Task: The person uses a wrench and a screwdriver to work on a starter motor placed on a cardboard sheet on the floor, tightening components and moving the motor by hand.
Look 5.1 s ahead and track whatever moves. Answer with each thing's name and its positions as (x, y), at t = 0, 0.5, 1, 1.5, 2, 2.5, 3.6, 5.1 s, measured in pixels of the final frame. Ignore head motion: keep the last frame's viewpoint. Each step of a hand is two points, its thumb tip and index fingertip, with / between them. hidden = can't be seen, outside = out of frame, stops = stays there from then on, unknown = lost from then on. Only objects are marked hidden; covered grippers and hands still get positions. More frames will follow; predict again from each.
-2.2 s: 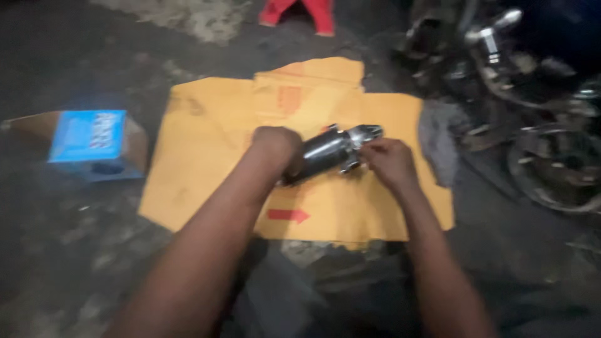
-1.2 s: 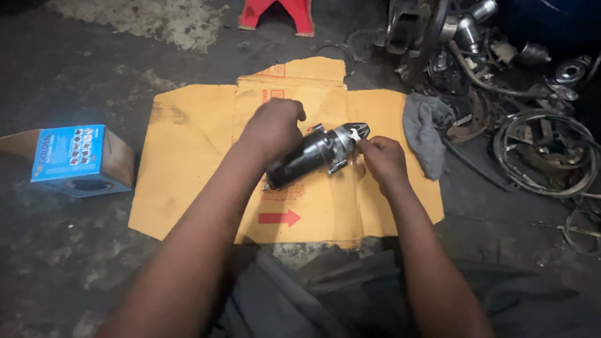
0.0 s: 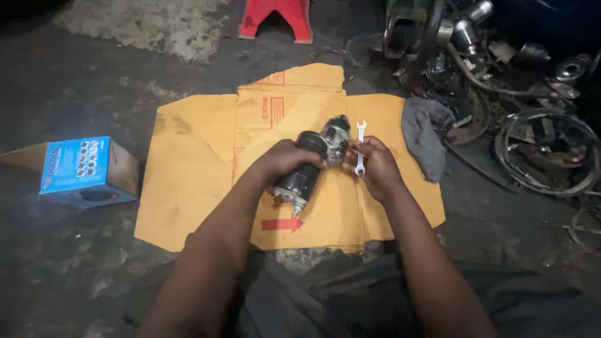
black and silver starter motor: (313, 160) (310, 160) (309, 158) (308, 159) (306, 162) (305, 162) (307, 167) (311, 147)
small silver open-ended wrench: (361, 148) (356, 148) (341, 155) (339, 155) (338, 155) (339, 156) (344, 144) (339, 138)
left hand: (318, 165)/(311, 168) (314, 162)/(310, 167) (311, 163)/(310, 166) (312, 166)/(311, 163) (311, 167)/(308, 166) (311, 169)/(307, 169) (315, 174)/(311, 171) (324, 144)/(290, 130)
right hand: (358, 144)/(355, 147) (352, 140)/(351, 145) (342, 150)/(339, 149) (339, 154)/(337, 152) (339, 155)/(338, 153) (338, 155)/(338, 154) (345, 146)/(342, 147) (340, 142)/(337, 140)

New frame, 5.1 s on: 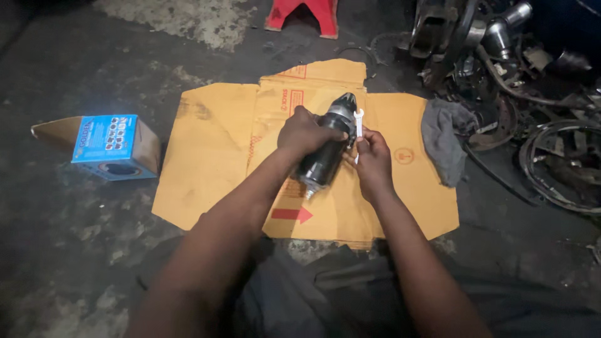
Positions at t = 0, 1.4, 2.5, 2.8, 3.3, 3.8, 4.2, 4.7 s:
black and silver starter motor: (330, 141) (330, 140) (308, 141) (309, 140) (309, 140) (307, 140) stops
small silver open-ended wrench: (359, 134) (358, 141) (329, 144) (331, 143) (328, 144) (340, 161) hidden hidden
left hand: (343, 138)/(310, 123) (346, 135)/(320, 125) (298, 111)/(306, 134) (296, 113)/(300, 138) (294, 111)/(294, 136) (292, 111)/(293, 136) stops
right hand: (360, 139)/(357, 136) (354, 146)/(355, 145) (330, 146)/(326, 149) (331, 146)/(327, 147) (328, 146)/(326, 146) (330, 160)/(330, 168) (301, 173)/(317, 175) (303, 180)/(322, 190)

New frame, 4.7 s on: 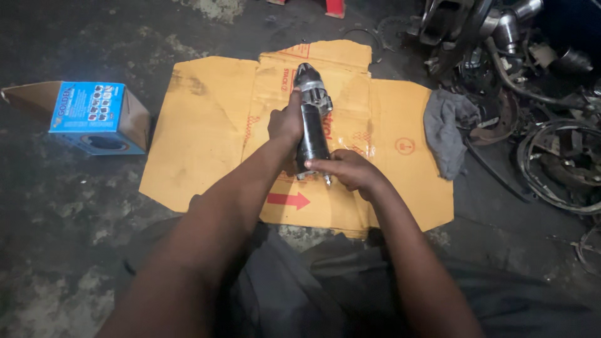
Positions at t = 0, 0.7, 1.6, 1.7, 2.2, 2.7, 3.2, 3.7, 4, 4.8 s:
black and silver starter motor: (312, 121) (314, 122) (314, 122) (314, 121) (314, 122) (314, 122) (321, 122) (340, 128) (343, 127) (338, 126)
small silver open-ended wrench: hidden (340, 148) (346, 149) (346, 149) (345, 149) (344, 149) (348, 146) (356, 153) (360, 152) (374, 120)
left hand: (298, 88)/(298, 117) (300, 88)/(297, 118) (294, 91)/(298, 118) (290, 95)/(297, 116) (290, 98)/(311, 116) (307, 95)/(316, 116) (300, 99)/(303, 115) (328, 101)/(330, 101) (341, 109)/(339, 98) (355, 133)/(329, 100)
right hand: (309, 163)/(325, 175) (317, 154)/(324, 164) (324, 165)/(334, 162) (324, 165)/(334, 162) (324, 166)/(336, 165) (323, 166)/(335, 165) (331, 167)/(339, 161) (333, 173)/(345, 161) (336, 174)/(343, 163) (371, 129)/(366, 130)

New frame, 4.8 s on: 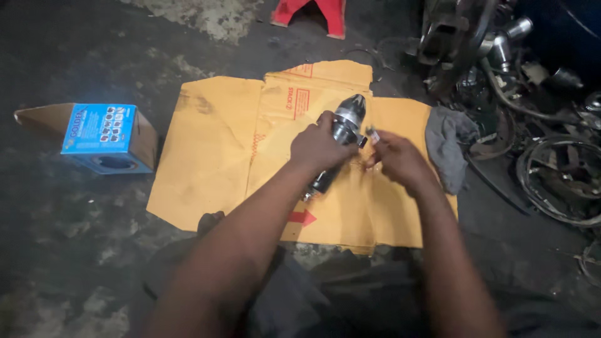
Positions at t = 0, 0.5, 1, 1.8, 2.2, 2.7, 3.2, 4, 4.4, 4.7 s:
black and silver starter motor: (339, 143) (340, 138) (329, 141) (330, 140) (330, 142) (330, 147) (328, 140) (326, 143) (334, 135) (335, 139)
small silver open-ended wrench: (374, 137) (365, 134) (361, 136) (354, 140) (354, 145) (358, 154) (375, 151) (364, 145) (358, 142) (353, 139)
left hand: (357, 150)/(330, 118) (357, 157)/(330, 115) (334, 159)/(335, 115) (329, 159)/(336, 119) (329, 158)/(336, 116) (328, 157)/(337, 116) (331, 156)/(338, 111) (330, 158)/(335, 108) (341, 157)/(330, 119) (339, 153)/(332, 107)
right hand: (372, 145)/(366, 146) (373, 140)/(373, 136) (364, 137)/(363, 134) (342, 170)/(338, 162) (346, 164)/(341, 161) (352, 163)/(344, 157) (382, 150)/(383, 151) (355, 138)/(358, 134) (354, 148)/(362, 146) (357, 146)/(365, 148)

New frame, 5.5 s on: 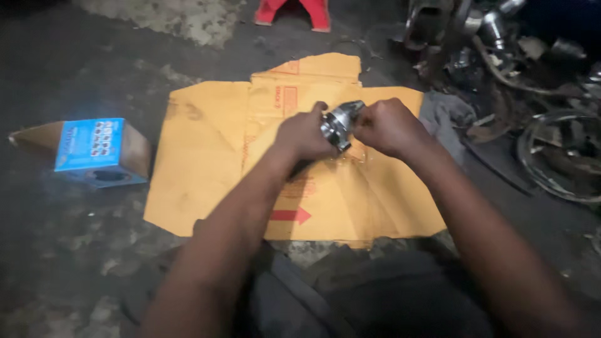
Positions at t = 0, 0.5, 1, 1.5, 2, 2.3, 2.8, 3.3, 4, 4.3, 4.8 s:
black and silver starter motor: (329, 134) (330, 133) (316, 130) (329, 135) (329, 134) (329, 133) (323, 134) (320, 136) (322, 135) stops
small silver open-ended wrench: hidden hidden (350, 119) hidden hidden hidden (381, 118) (348, 131) (341, 133) (341, 132) hidden
left hand: (339, 154)/(325, 108) (343, 150)/(324, 114) (322, 147)/(315, 100) (342, 152)/(327, 113) (342, 151)/(323, 121) (339, 153)/(325, 121) (328, 154)/(319, 110) (328, 156)/(319, 111) (329, 157)/(319, 113) (329, 157)/(319, 114) (330, 159)/(323, 120)
right hand: (360, 134)/(364, 128) (352, 134)/(354, 131) (356, 125)/(360, 125) (353, 140)/(356, 137) (353, 139)/(357, 137) (352, 140)/(356, 138) (379, 125)/(383, 123) (358, 133)/(360, 133) (350, 135)/(354, 133) (349, 133)/(356, 133) (349, 136)/(359, 136)

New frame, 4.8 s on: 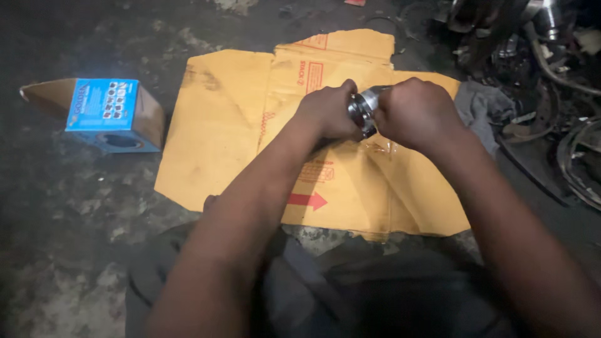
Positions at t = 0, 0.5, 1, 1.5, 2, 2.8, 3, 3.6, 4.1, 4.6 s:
right hand: (381, 116)/(391, 117) (375, 112)/(384, 115) (374, 118)/(380, 121) (388, 125)/(392, 127) (383, 113)/(387, 108) (374, 107)/(379, 109) (376, 101)/(379, 104) (382, 92)/(390, 92) (378, 90)/(389, 87) (376, 87)/(389, 86)

